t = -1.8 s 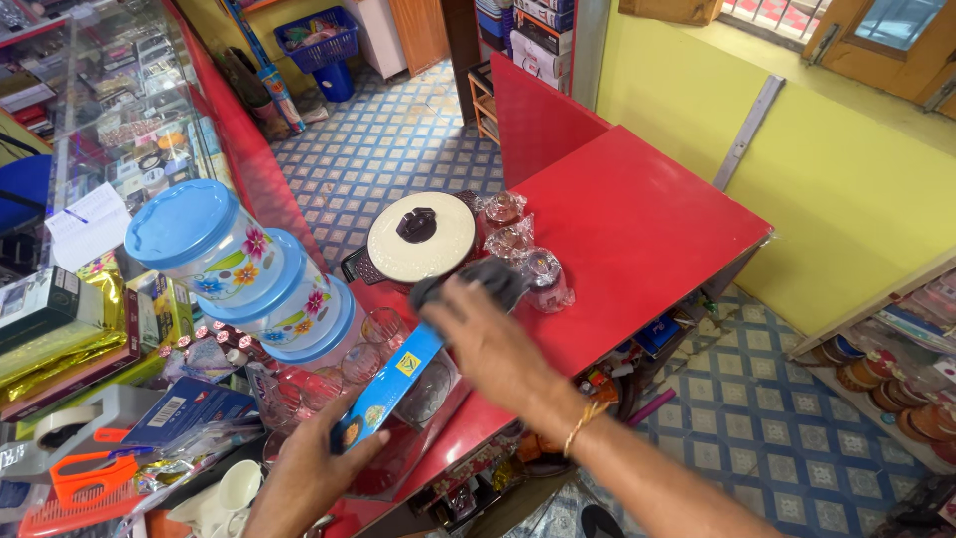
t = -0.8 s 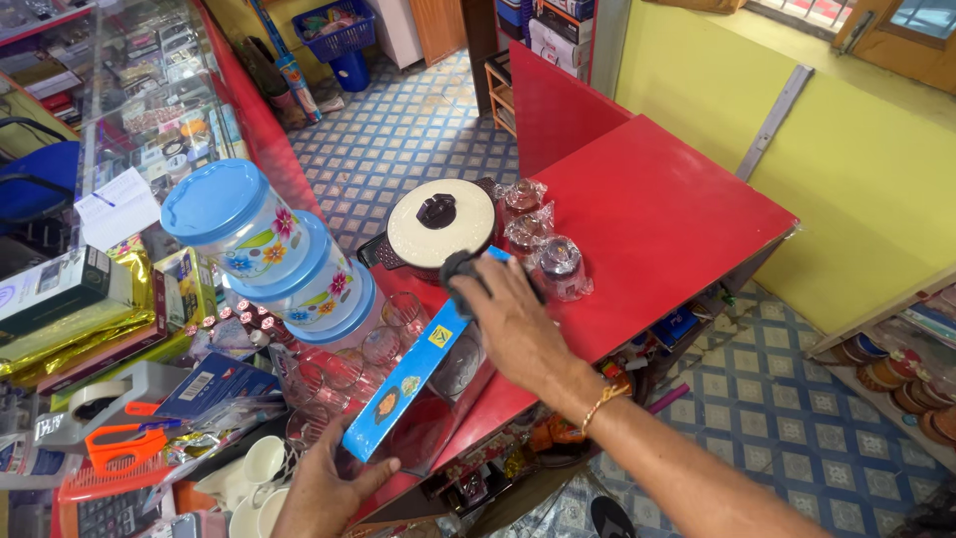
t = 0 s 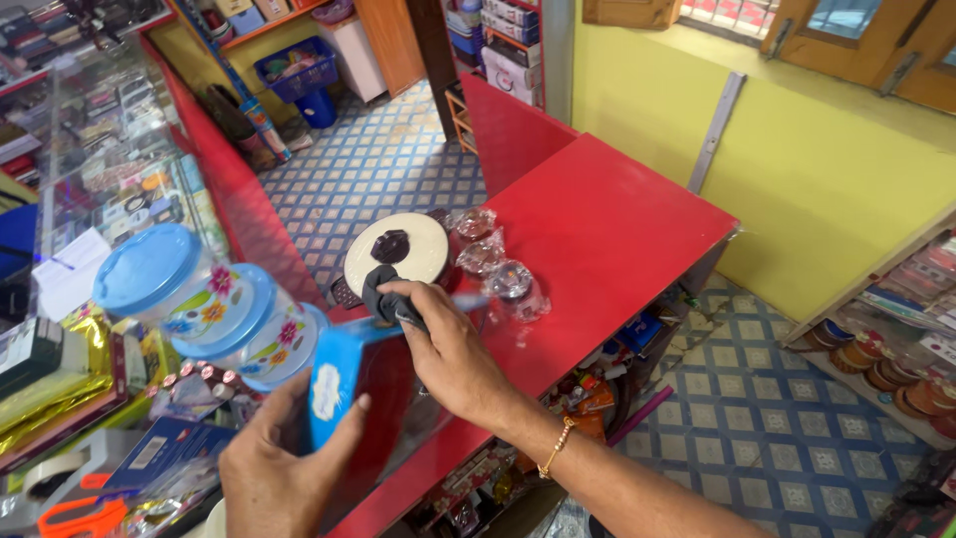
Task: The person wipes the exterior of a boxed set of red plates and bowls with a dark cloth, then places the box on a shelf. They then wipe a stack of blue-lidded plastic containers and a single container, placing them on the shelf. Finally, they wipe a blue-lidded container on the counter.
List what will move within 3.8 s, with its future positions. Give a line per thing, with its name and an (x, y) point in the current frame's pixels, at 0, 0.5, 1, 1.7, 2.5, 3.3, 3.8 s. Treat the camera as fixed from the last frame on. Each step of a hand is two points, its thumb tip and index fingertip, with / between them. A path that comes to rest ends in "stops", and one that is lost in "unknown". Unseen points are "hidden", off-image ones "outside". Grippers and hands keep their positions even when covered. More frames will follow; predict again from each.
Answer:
blue boxed set of red plates and glass bowls: (366, 396) (407, 381) (396, 344) (395, 355) (438, 431) stops
dark cloth: (388, 296) (407, 287) (352, 371) (421, 305) (439, 422) (449, 400) (460, 378)
left hand: (363, 407)/(325, 371) (419, 338)/(383, 301) (368, 430)/(328, 362) (390, 355)/(358, 349) (374, 508)/(385, 495) (419, 479)/(383, 452) (425, 485)/(393, 438)
right hand: (405, 323)/(386, 287) (420, 324)/(396, 283) (358, 434)/(304, 404) (433, 344)/(406, 301) (462, 456)/(417, 433) (468, 430)/(423, 422) (461, 420)/(430, 387)

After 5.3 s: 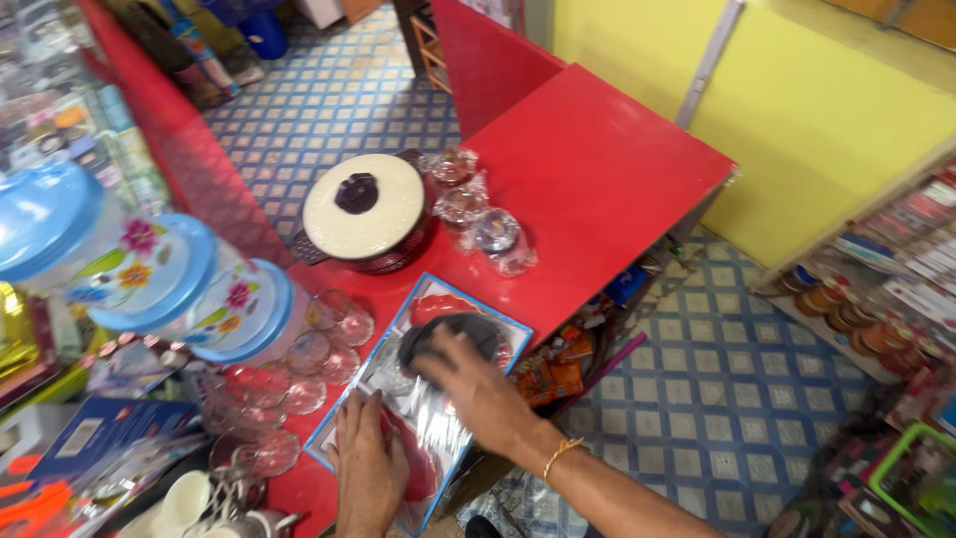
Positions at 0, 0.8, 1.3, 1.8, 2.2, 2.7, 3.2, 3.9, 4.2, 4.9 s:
blue boxed set of red plates and glass bowls: (418, 396) (428, 390) (415, 398) (415, 383) (417, 388) (466, 381) (383, 385) (388, 353) (392, 344) (346, 384)
dark cloth: (448, 341) (381, 375) (460, 334) (497, 326) (509, 320) (491, 275) (425, 261) (363, 329) (347, 348) (345, 297)
left hand: (393, 435)/(374, 390) (337, 451)/(320, 439) (374, 429)/(348, 407) (433, 431)/(367, 403) (449, 463)/(431, 391) (449, 461)/(422, 378) (367, 441)/(317, 385) (349, 462)/(281, 409) (352, 461)/(305, 417) (380, 390)/(313, 313)
right hand: (455, 392)/(425, 361) (374, 437)/(343, 405) (462, 394)/(428, 354) (505, 379)/(471, 357) (521, 359)/(492, 324) (493, 312)/(474, 269) (413, 326)/(380, 294) (365, 418)/(334, 385) (350, 429)/(309, 398) (355, 336)/(349, 288)

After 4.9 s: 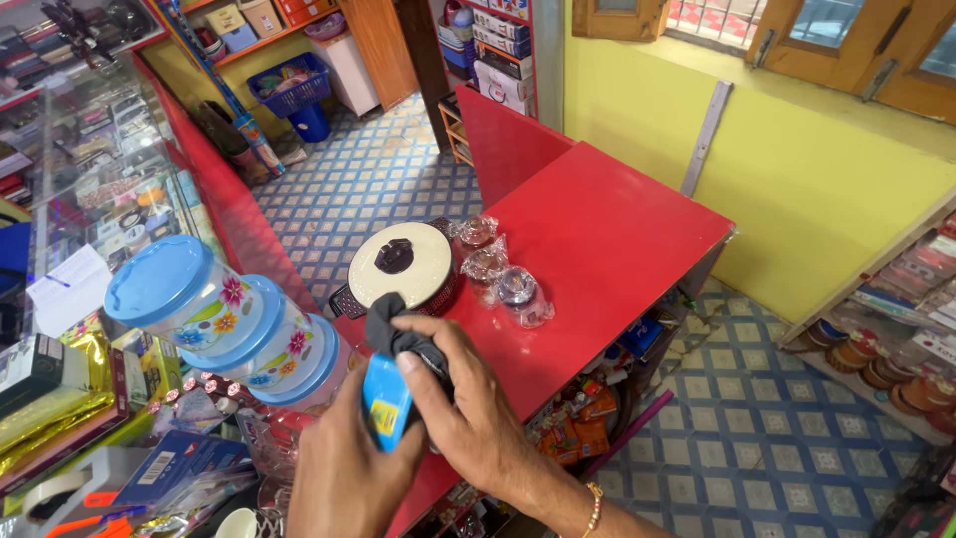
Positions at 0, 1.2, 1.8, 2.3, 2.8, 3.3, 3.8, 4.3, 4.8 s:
blue boxed set of red plates and glass bowls: (394, 411) (389, 390) (416, 394) (418, 410) outside outside hidden hidden hidden
dark cloth: (400, 332) (403, 281) (386, 358) (471, 374) outside hidden hidden hidden hidden
left hand: (423, 417)/(369, 350) (401, 402)/(267, 354) (375, 402)/(323, 391) (414, 432)/(351, 416) outside outside unknown
right hand: (408, 362)/(404, 325) (401, 368)/(368, 323) (398, 387)/(388, 357) (471, 367)/(472, 350) (402, 488)/(384, 516) outside outside unknown

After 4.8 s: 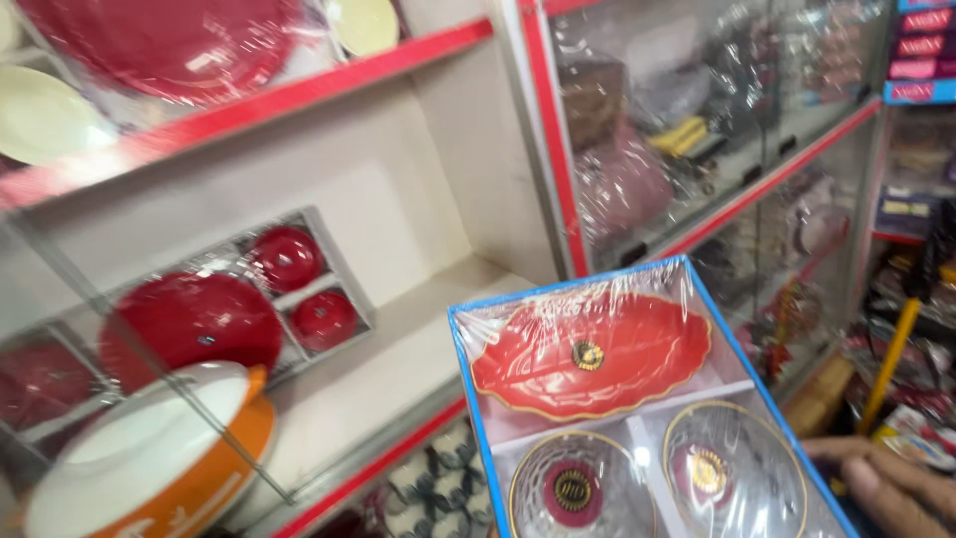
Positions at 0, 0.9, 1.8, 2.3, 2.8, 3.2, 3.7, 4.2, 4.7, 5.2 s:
blue boxed set of red plates and glass bowls: (627, 448) (407, 278) (406, 238) (400, 215) (397, 213) (398, 220) (396, 220) (401, 221) (403, 219) (416, 220)
dark cloth: hidden hidden hidden hidden hidden hidden hidden hidden (431, 242) (413, 337)
left hand: (511, 468)/(517, 432) (320, 322)/(303, 292) (396, 320)/(345, 272) (378, 325)/(333, 264) (373, 333)/(334, 264) (392, 319)/(330, 262) (362, 310)/(330, 258) (369, 279)/(332, 256) (357, 265)/(310, 237) (391, 338)/(369, 308)
right hand: (862, 468)/(812, 457) (484, 240)/(475, 217) (474, 244)/(475, 216) (474, 252)/(478, 216) (471, 256)/(474, 219) (471, 259)/(478, 219) (471, 248)/(476, 209) (471, 243)/(478, 202) (439, 244)/(423, 220) (370, 262)/(377, 269)

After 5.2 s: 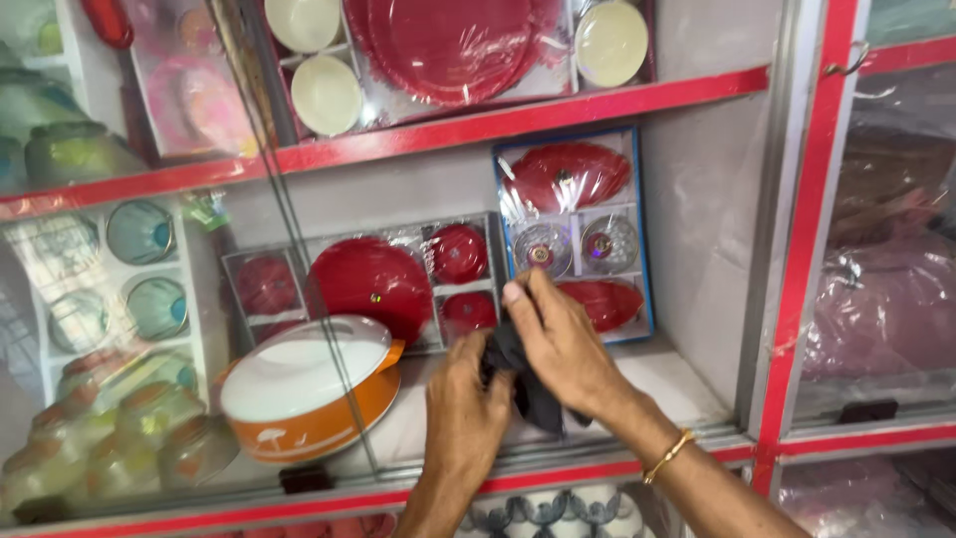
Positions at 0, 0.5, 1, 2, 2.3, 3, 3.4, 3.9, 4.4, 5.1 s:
dark cloth: (523, 381) (498, 373) (484, 380) outside outside hidden hidden hidden hidden hidden
left hand: (503, 370)/(494, 332) (476, 378)/(464, 325) (482, 431)/(463, 375) outside outside unknown
right hand: (507, 294)/(514, 300) (527, 332)/(510, 302) (520, 391)/(514, 343) outside outside unknown

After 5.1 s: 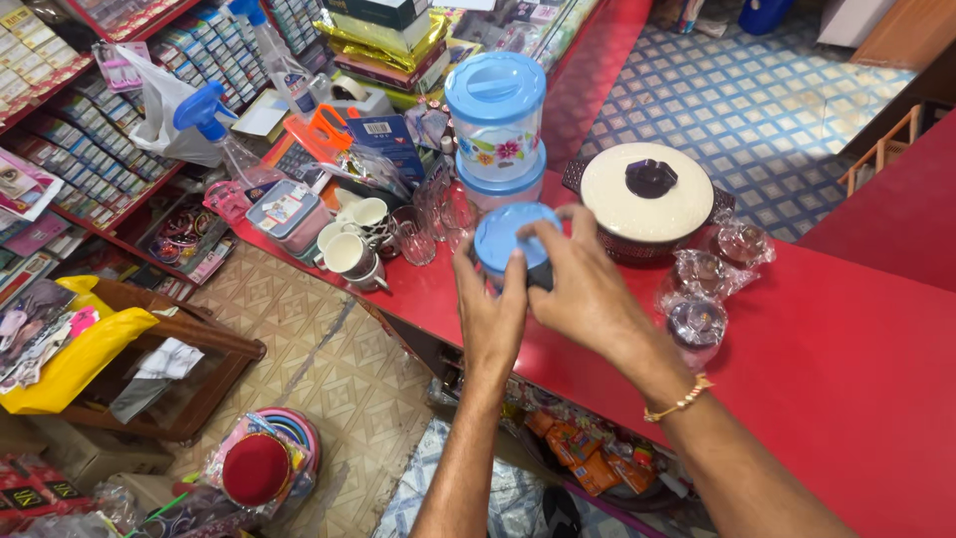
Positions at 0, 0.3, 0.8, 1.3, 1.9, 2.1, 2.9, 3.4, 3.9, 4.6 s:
dark cloth: (541, 275) (522, 308) (526, 315) (501, 267) (429, 291) (440, 290) (403, 255) (426, 262) (437, 261) (415, 244)
small blue-lidded floral plastic container: (515, 247) (500, 287) (490, 297) (487, 292) (458, 299) (444, 291) (419, 265) (417, 268) (424, 272) (428, 274)
left hand: (517, 253)/(475, 229) (506, 296)/(467, 275) (474, 333)/(435, 289) (527, 307)/(459, 272) (477, 316)/(435, 287) (471, 317)/(432, 273) (444, 297)/(421, 252) (447, 298)/(426, 250) (454, 308)/(429, 258) (454, 313)/(432, 264)
right hand: (531, 286)/(526, 229) (526, 323)/(512, 273) (526, 326)/(511, 289) (500, 278)/(491, 250) (447, 314)/(425, 278) (455, 317)/(437, 277) (405, 273)/(412, 252) (423, 286)/(418, 265) (436, 277)/(430, 263) (407, 276)/(408, 247)

